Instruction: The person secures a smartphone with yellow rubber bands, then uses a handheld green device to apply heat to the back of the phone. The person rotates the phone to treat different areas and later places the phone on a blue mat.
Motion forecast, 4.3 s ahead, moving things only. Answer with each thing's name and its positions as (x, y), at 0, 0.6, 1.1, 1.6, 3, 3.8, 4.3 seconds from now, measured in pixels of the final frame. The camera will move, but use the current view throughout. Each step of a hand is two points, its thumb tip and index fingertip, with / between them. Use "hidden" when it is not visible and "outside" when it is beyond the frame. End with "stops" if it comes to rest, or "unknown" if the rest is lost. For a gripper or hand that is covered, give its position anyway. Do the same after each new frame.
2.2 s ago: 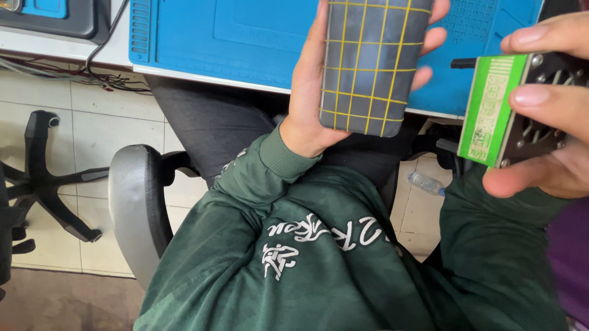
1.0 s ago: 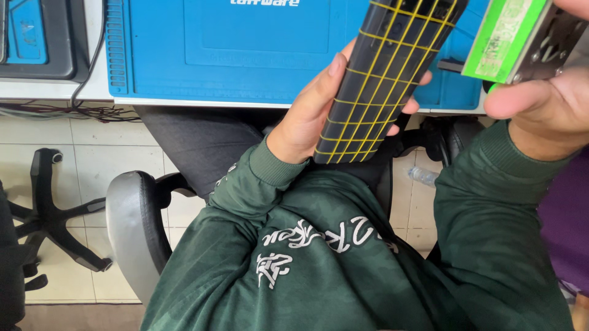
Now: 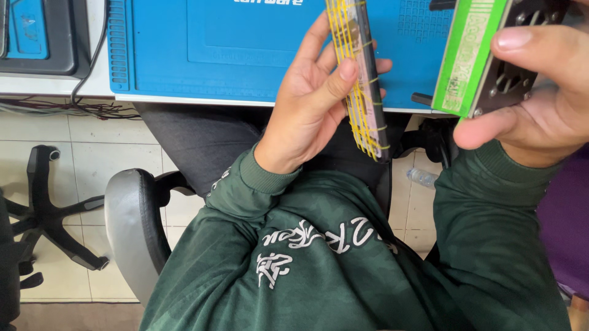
smartphone wrapped in yellow rubber bands: (361, 66) (343, 62) (344, 63) (346, 63) (336, 50) (336, 61) (343, 62)
green and black handheld fan device: (492, 57) (485, 60) (508, 62) (497, 67) (502, 77) stops
left hand: (346, 68)/(341, 13) (277, 23)/(363, 3) (284, 37)/(372, 45) (284, 38)/(369, 47) (331, 52)/(341, 12) (303, 33)/(346, 16) (286, 28)/(362, 22)
right hand: (453, 135)/(509, 37) (455, 146)/(494, 48) (464, 151)/(519, 52) (465, 159)/(507, 60) (483, 178)/(518, 71) (483, 178)/(507, 67) (482, 177)/(516, 66)

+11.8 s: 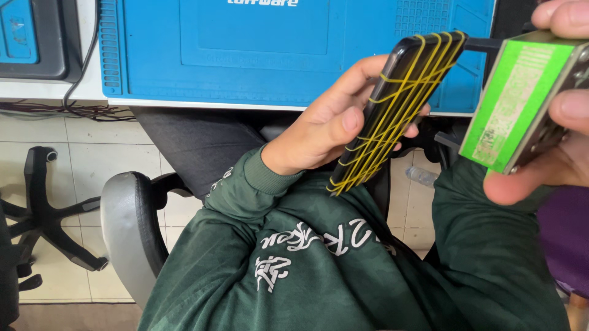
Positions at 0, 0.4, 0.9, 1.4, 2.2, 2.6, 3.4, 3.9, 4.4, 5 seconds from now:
smartphone wrapped in yellow rubber bands: (396, 110) (397, 110) (362, 65) (356, 47) (378, 84) (325, 41) (364, 60) (331, 32) (368, 74) (332, 35)
green and black handheld fan device: hidden (515, 106) (437, 128) (421, 141) (542, 37) (495, 78) (502, 30) (430, 82) (435, 57) outside
left hand: (350, 115)/(398, 69) (354, 114)/(400, 68) (320, 46)/(362, 23) (329, 49)/(346, 13) (329, 60)/(388, 37) (257, 21)/(350, 0) (309, 28)/(388, 28) (276, 14)/(361, 8) (343, 41)/(389, 31) (285, 9)/outside

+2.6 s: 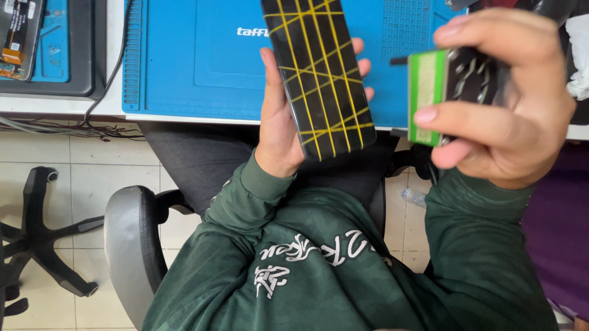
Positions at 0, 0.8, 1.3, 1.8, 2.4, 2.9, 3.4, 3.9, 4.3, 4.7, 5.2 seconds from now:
smartphone wrapped in yellow rubber bands: (318, 72) (352, 87) (323, 64) (356, 98) (324, 67) (348, 77) (352, 85) (309, 54) (335, 72) (333, 68) (358, 97)
green and black handheld fan device: (449, 97) (452, 62) (403, 102) (405, 82) (450, 33) (376, 134) (458, 20) (411, 95) (412, 107) (413, 112) (393, 98)
left hand: (261, 56)/(338, 39) (305, 61)/(371, 61) (277, 49)/(348, 45) (333, 71)/(372, 64) (284, 46)/(344, 36) (321, 68)/(346, 49) (318, 68)/(359, 59) (267, 48)/(320, 27) (303, 57)/(337, 39) (300, 55)/(334, 39) (343, 84)/(359, 62)
right hand: (430, 175)/(423, 108) (427, 139)/(430, 72) (387, 164)/(383, 113) (377, 146)/(386, 93) (412, 103)/(424, 49) (371, 189)/(360, 154) (430, 59)/(430, 36) (386, 147)/(387, 123) (381, 158)/(388, 133) (385, 164)/(390, 140) (370, 155)/(378, 105)

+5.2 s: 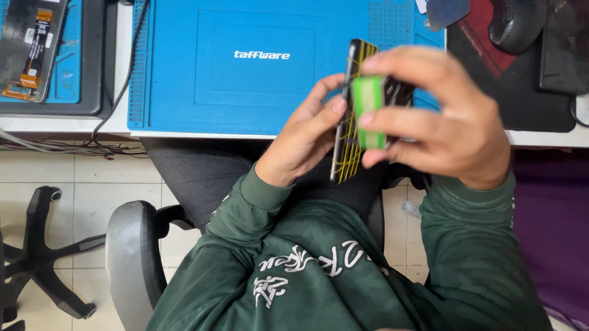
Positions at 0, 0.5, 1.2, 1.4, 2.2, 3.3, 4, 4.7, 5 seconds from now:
smartphone wrapped in yellow rubber bands: (352, 110) (341, 100) (346, 105) (354, 116) (343, 100) (329, 83) (327, 84) (359, 112) (331, 96)
green and black handheld fan device: (381, 110) (427, 41) (376, 119) (410, 71) (389, 146) (362, 158) (415, 54) (419, 52) (427, 49)
left hand: (337, 98)/(352, 78) (313, 82)/(351, 71) (330, 96)/(341, 69) (333, 102)/(354, 78) (322, 91)/(339, 65) (301, 75)/(331, 56) (289, 67)/(334, 52) (340, 102)/(359, 70) (295, 84)/(340, 57)
right hand: (363, 164)/(367, 117) (388, 100)/(416, 41) (361, 168)/(359, 126) (379, 127)/(397, 74) (382, 191)/(373, 153) (366, 198)/(350, 164) (397, 101)/(406, 55) (387, 109)/(412, 57) (407, 101)/(417, 58)

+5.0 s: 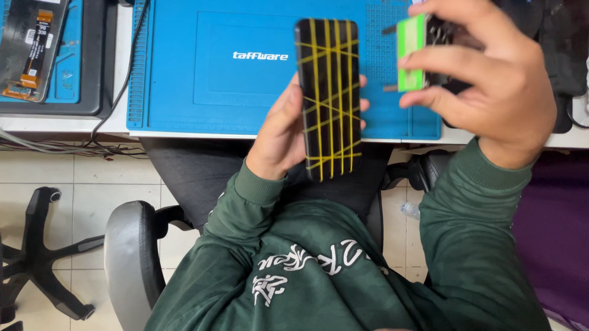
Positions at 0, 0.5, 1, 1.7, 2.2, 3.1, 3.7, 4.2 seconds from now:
smartphone wrapped in yellow rubber bands: (329, 99) (350, 106) (336, 94) (348, 102) (349, 98) (327, 85) (354, 112) (346, 102)
green and black handheld fan device: (423, 53) (391, 126) (407, 91) (410, 91) (365, 133) (376, 138) (440, 41) (428, 47)
left hand: (294, 87)/(338, 61) (327, 97)/(350, 69) (306, 83)/(339, 58) (323, 90)/(345, 66) (330, 93)/(348, 70) (296, 70)/(334, 54) (335, 97)/(362, 80) (319, 86)/(349, 65)
right hand: (404, 104)/(414, 62) (387, 172)/(382, 137) (397, 137)/(397, 101) (388, 139)/(392, 100) (366, 174)/(354, 142) (378, 181)/(363, 151) (409, 89)/(435, 51) (409, 90)/(418, 57)

